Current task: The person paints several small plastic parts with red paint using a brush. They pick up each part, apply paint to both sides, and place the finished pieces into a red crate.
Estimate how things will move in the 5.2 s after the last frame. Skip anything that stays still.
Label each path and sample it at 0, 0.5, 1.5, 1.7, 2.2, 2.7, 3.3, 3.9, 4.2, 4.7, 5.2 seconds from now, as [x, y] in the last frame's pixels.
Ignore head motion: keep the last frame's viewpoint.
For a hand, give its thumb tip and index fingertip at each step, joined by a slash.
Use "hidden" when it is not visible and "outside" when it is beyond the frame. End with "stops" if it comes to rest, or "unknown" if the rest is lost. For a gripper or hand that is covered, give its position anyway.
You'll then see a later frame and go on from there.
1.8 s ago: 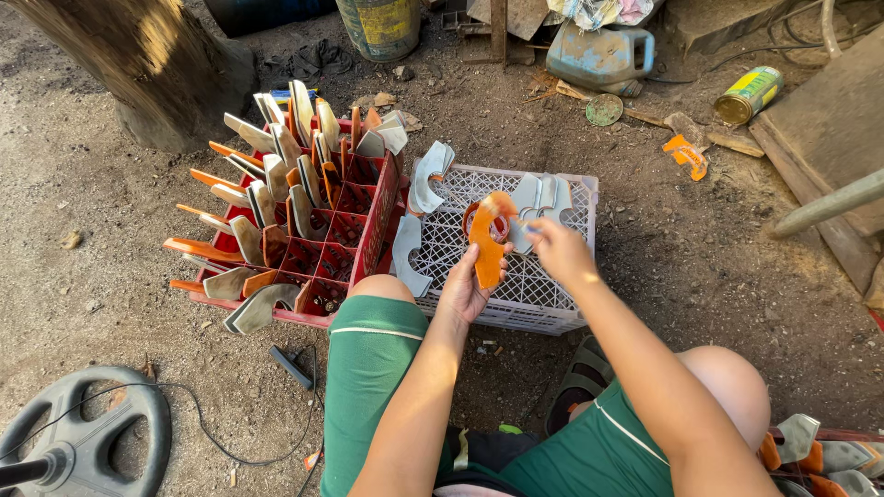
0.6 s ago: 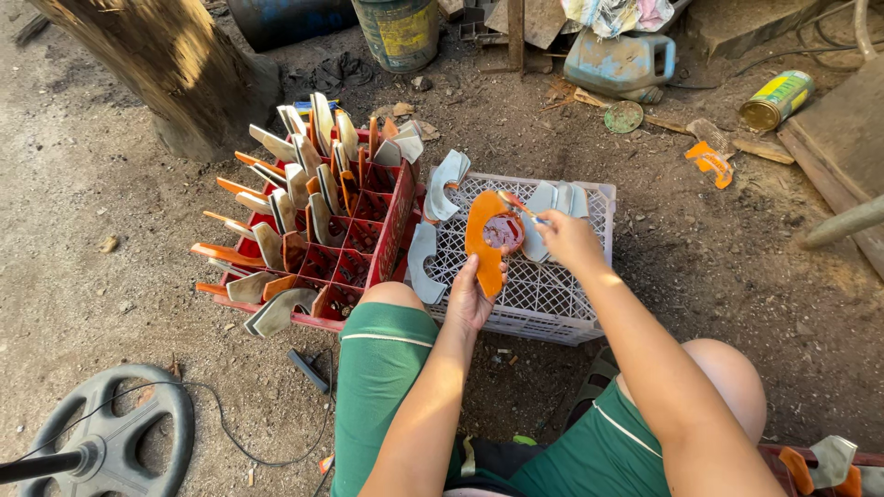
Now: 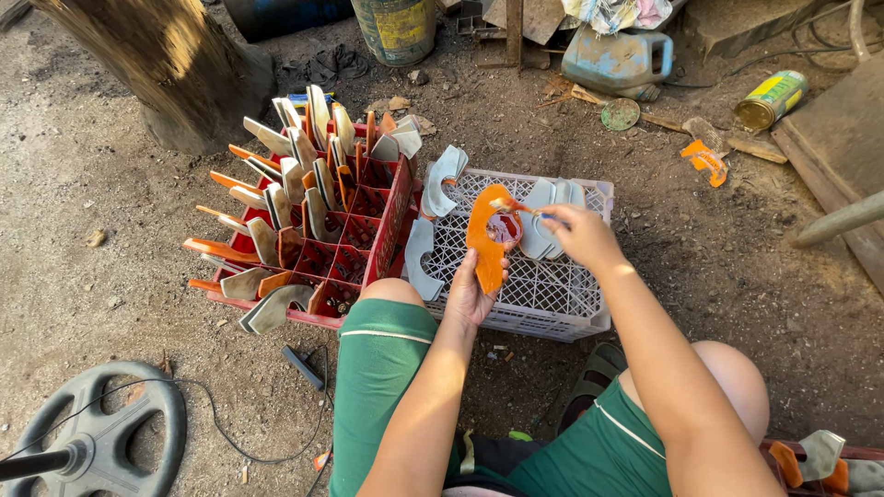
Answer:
orange curved plastic part: [483, 237] [487, 240] [485, 237] [485, 238] [493, 244] [492, 238] [480, 235] [484, 234] [473, 226] [452, 172] [454, 176]
blue and white toothbrush with orange-stained head: [530, 211] [504, 231] [548, 205] [562, 205] [542, 198] [547, 197] [561, 196] [537, 206] [532, 212] [522, 195] [524, 176]
left hand: [471, 249]/[490, 240] [476, 250]/[496, 242] [469, 250]/[490, 238] [468, 252]/[492, 238] [480, 253]/[506, 240] [475, 249]/[503, 237] [466, 245]/[487, 238] [472, 244]/[490, 241] [462, 237]/[482, 229] [449, 165]/[455, 175] [437, 173]/[458, 173]
right hand: [540, 226]/[539, 213] [531, 235]/[528, 223] [559, 219]/[557, 206] [570, 219]/[570, 208] [565, 210]/[560, 191] [564, 214]/[555, 197] [579, 214]/[571, 208] [547, 220]/[548, 209] [542, 228]/[544, 215] [545, 202]/[546, 211] [530, 197]/[538, 184]

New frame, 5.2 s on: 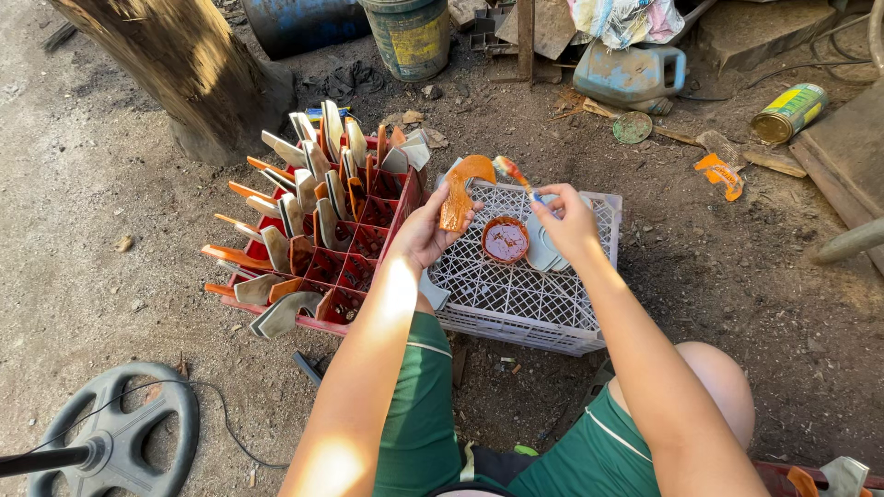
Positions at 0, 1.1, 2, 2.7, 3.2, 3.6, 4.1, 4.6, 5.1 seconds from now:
orange curved plastic part: [460, 188] [473, 190] [461, 185] [457, 181] [462, 182] [456, 183] [454, 186] [460, 188] [437, 187]
blue and white toothbrush with orange-stained head: [529, 188] [515, 197] [547, 183] [525, 197] [519, 207] [516, 234] [512, 238] [515, 246] [517, 251]
left hand: [443, 185]/[464, 185] [457, 190]/[481, 191] [442, 188]/[471, 192] [439, 189]/[468, 187] [444, 189]/[475, 190] [439, 191]/[467, 191] [440, 193]/[465, 191] [449, 194]/[472, 196] [435, 194]/[454, 188]
right hand: [535, 208]/[543, 195] [527, 215]/[527, 199] [546, 202]/[547, 198] [534, 214]/[537, 195] [531, 218]/[532, 204] [529, 240]/[534, 233] [520, 242]/[550, 242] [512, 231]/[545, 246] [501, 206]/[516, 206]

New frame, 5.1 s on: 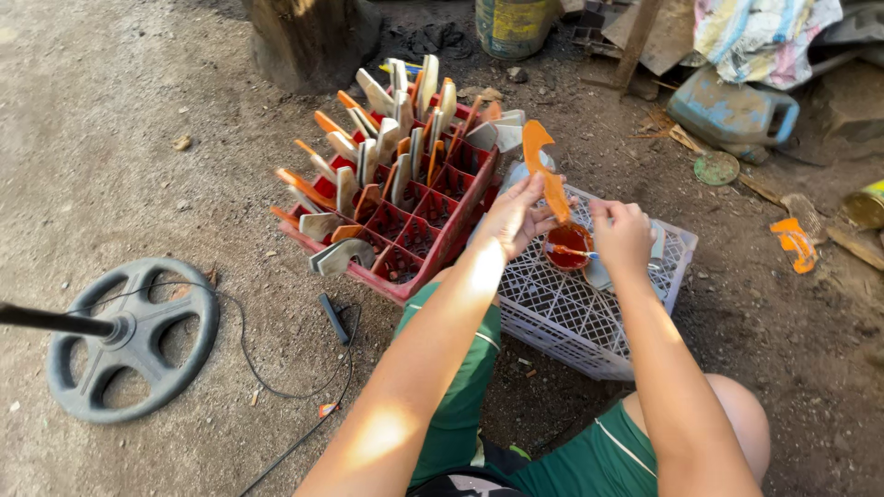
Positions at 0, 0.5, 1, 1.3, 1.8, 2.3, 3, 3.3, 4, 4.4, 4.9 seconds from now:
orange curved plastic part: [541, 168] [451, 184] [423, 189] [429, 188] [422, 192] [430, 185] stops
stack of grey curved plastic parts: [488, 268] [488, 268] [488, 268] [488, 268] [488, 268] [488, 268] [482, 238] [483, 242] [578, 199] [622, 216] [736, 278]
blue curved plastic part: hidden hidden hidden hidden hidden hidden hidden hidden hidden [626, 210] [765, 292]
left hand: [537, 175]/[555, 174] [453, 187]/[462, 175] [420, 185]/[433, 180] [422, 187]/[440, 181] [441, 215]/[457, 213] [435, 235]/[437, 226] [487, 248]/[477, 233] [479, 248]/[467, 232] [579, 215]/[554, 182] [604, 216]/[604, 213] [608, 230]/[605, 216]
right hand: [593, 206]/[604, 209] [492, 185]/[502, 176] [439, 161]/[451, 161] [434, 159]/[446, 159] [417, 177]/[435, 168] [427, 162]/[443, 152] [582, 262]/[588, 251] [564, 265]/[568, 257] [556, 248]/[574, 230] [642, 247]/[616, 243] [745, 314]/[725, 311]

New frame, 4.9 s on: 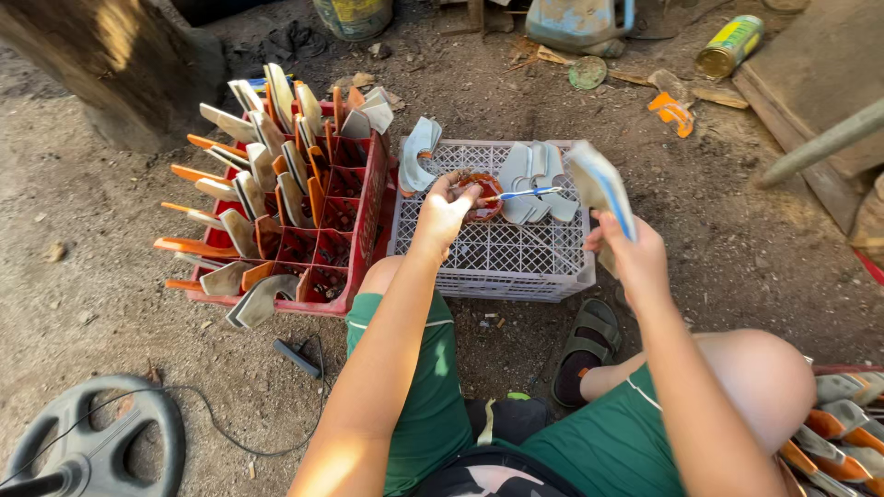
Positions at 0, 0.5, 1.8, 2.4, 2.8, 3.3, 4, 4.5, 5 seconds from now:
stack of grey curved plastic parts: [594, 191] [571, 260] [404, 218] [410, 220] [437, 220] [440, 209] [450, 198] [444, 187] [443, 184]
blue curved plastic part: [613, 196] [586, 262] [391, 217] [403, 258] stops
left hand: [476, 187]/[472, 175] [539, 225]/[525, 206] [381, 210]/[351, 188] [375, 199]/[337, 169] [403, 194]/[395, 172] [409, 177]/[395, 163] [434, 174]/[434, 168] [423, 168]/[437, 160] [424, 166]/[432, 155]
right hand: [609, 220]/[597, 223] [576, 274]/[558, 281] [417, 236]/[425, 244] [441, 276]/[450, 247] [480, 260]/[479, 220] [473, 233]/[478, 169] [466, 239]/[471, 212] [465, 231]/[464, 217] [464, 222]/[455, 212]

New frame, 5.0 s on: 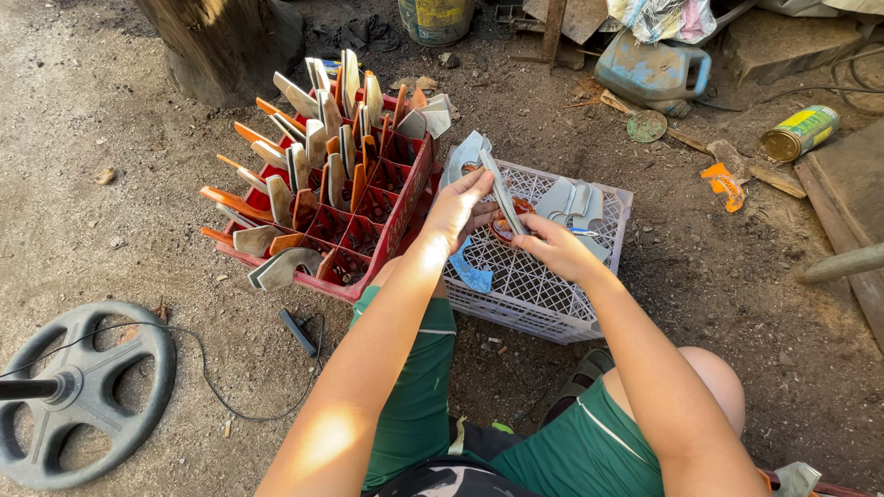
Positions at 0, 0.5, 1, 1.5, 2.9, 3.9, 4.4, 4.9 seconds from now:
blue and white toothbrush with orange-stained head: [543, 228] [543, 228] [544, 228] [546, 228] [545, 214] [567, 212] [562, 211] [531, 214]
stack of grey curved plastic parts: [503, 197] [510, 186] [554, 217] [499, 190] [492, 191] [493, 187] [497, 187] [505, 189]
left hand: [490, 177]/[497, 168] [523, 219]/[497, 162] [540, 258]/[544, 185] [496, 232]/[483, 210] [484, 227]/[475, 211] [477, 220]/[476, 207] [473, 215]/[476, 201] [480, 213]/[486, 205]
right hand: [516, 239]/[508, 227] [546, 205]/[542, 197] [602, 167]/[573, 185] [560, 205]/[565, 201] [557, 225]/[563, 219] [586, 227]/[590, 219] [574, 216]/[566, 219] [550, 226]/[551, 218]

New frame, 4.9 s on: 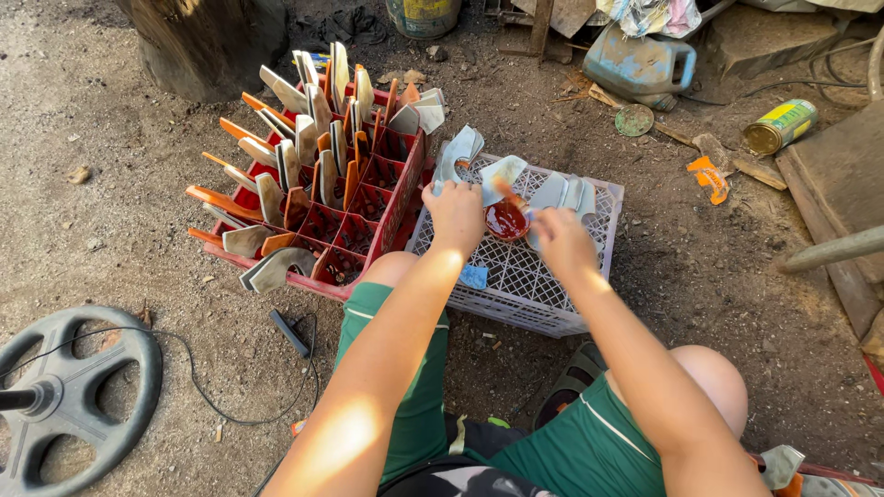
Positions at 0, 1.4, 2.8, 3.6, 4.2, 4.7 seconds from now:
blue and white toothbrush with orange-stained head: [522, 207] [517, 210] [560, 196] [566, 196] [568, 185] [534, 188]
left hand: [470, 207]/[476, 198] [469, 211]/[477, 193] [488, 213]/[481, 196] [498, 210]/[500, 209] [495, 197]/[496, 208] [484, 184]/[504, 193]
right hand: [540, 219]/[541, 211] [534, 226]/[535, 218] [573, 210]/[569, 208] [579, 199]/[564, 204] [582, 194]/[565, 202] [543, 205]/[542, 192]

